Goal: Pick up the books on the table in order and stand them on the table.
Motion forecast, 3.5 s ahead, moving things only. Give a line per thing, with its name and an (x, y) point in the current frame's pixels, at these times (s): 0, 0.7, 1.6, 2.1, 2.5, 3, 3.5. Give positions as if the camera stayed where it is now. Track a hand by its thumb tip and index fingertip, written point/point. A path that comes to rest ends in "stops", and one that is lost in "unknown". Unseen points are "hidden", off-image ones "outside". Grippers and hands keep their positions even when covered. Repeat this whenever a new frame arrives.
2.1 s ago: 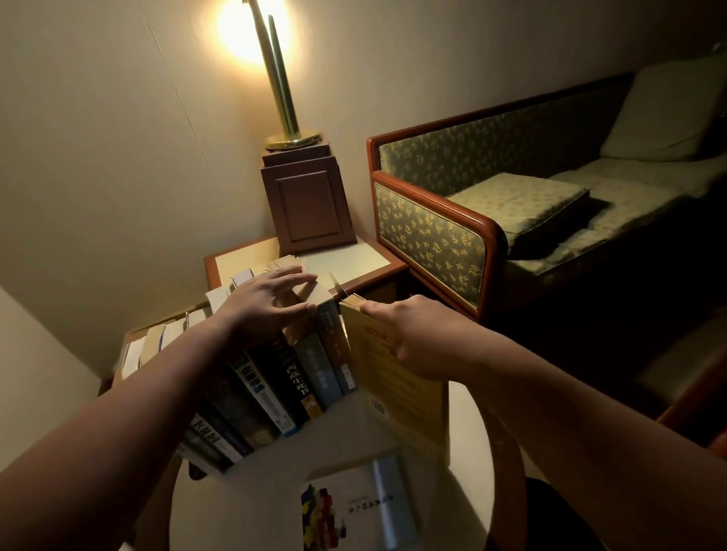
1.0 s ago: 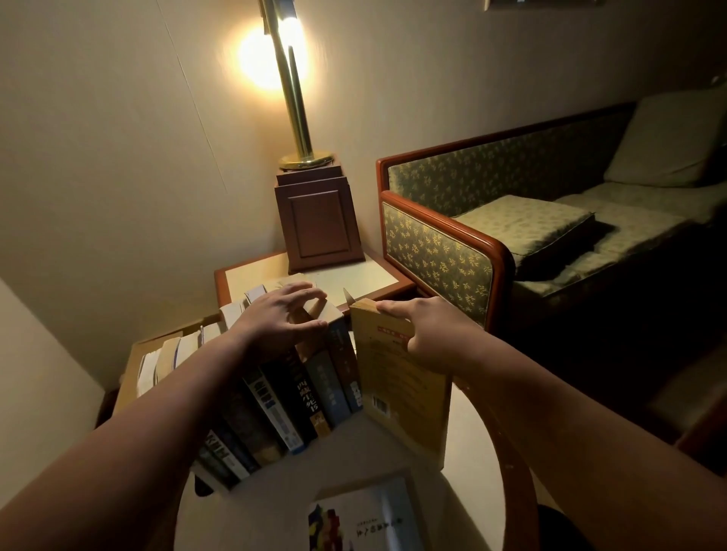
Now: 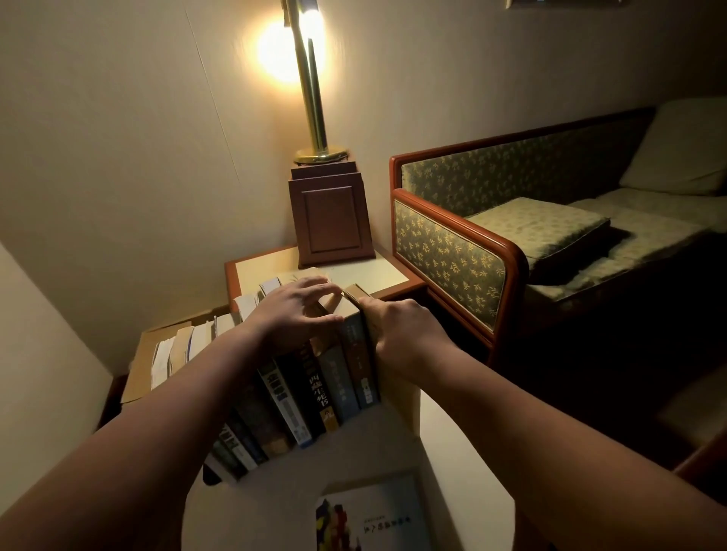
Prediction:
yellow paperback book: (390, 369) (394, 358) (371, 350) (373, 345) (364, 354) (375, 340) (367, 339)
left hand: (344, 311)/(340, 286) (348, 309)/(350, 278) (337, 333)/(353, 275) (339, 330)/(361, 278) (341, 333)/(368, 278) (344, 333)/(361, 278) (345, 331)/(359, 278)
right hand: (377, 324)/(357, 286) (405, 360)/(385, 339) (381, 393)/(382, 362) (397, 384)/(399, 368) (397, 340)/(369, 352) (421, 360)/(403, 341) (391, 386)/(388, 370)

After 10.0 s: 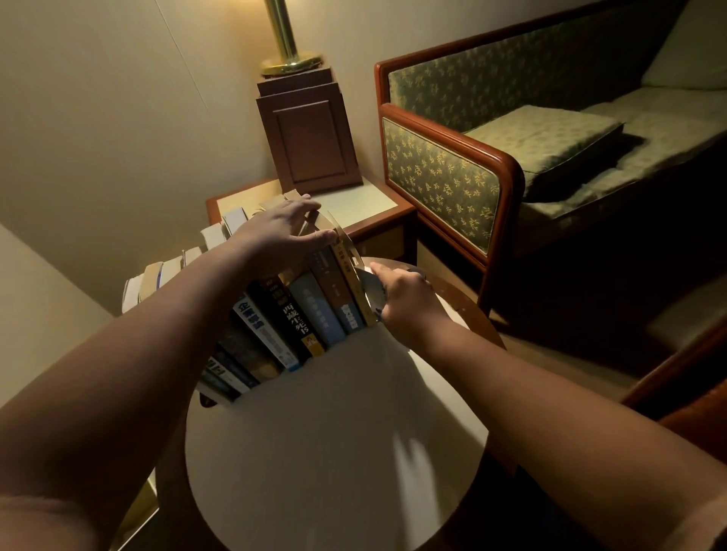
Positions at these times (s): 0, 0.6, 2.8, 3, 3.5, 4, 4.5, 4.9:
right hand: (385, 296)/(374, 258) (387, 321)/(395, 304) unknown

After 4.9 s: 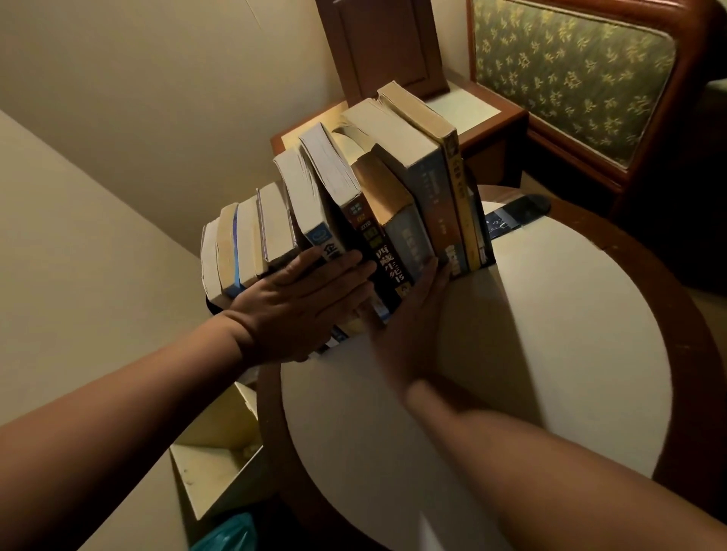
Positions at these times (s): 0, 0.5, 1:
left hand: (328, 300)/(364, 269) (308, 317)/(342, 288) (337, 329)/(372, 290)
right hand: (358, 295)/(431, 264) (339, 312)/(421, 278) (386, 296)/(442, 266)

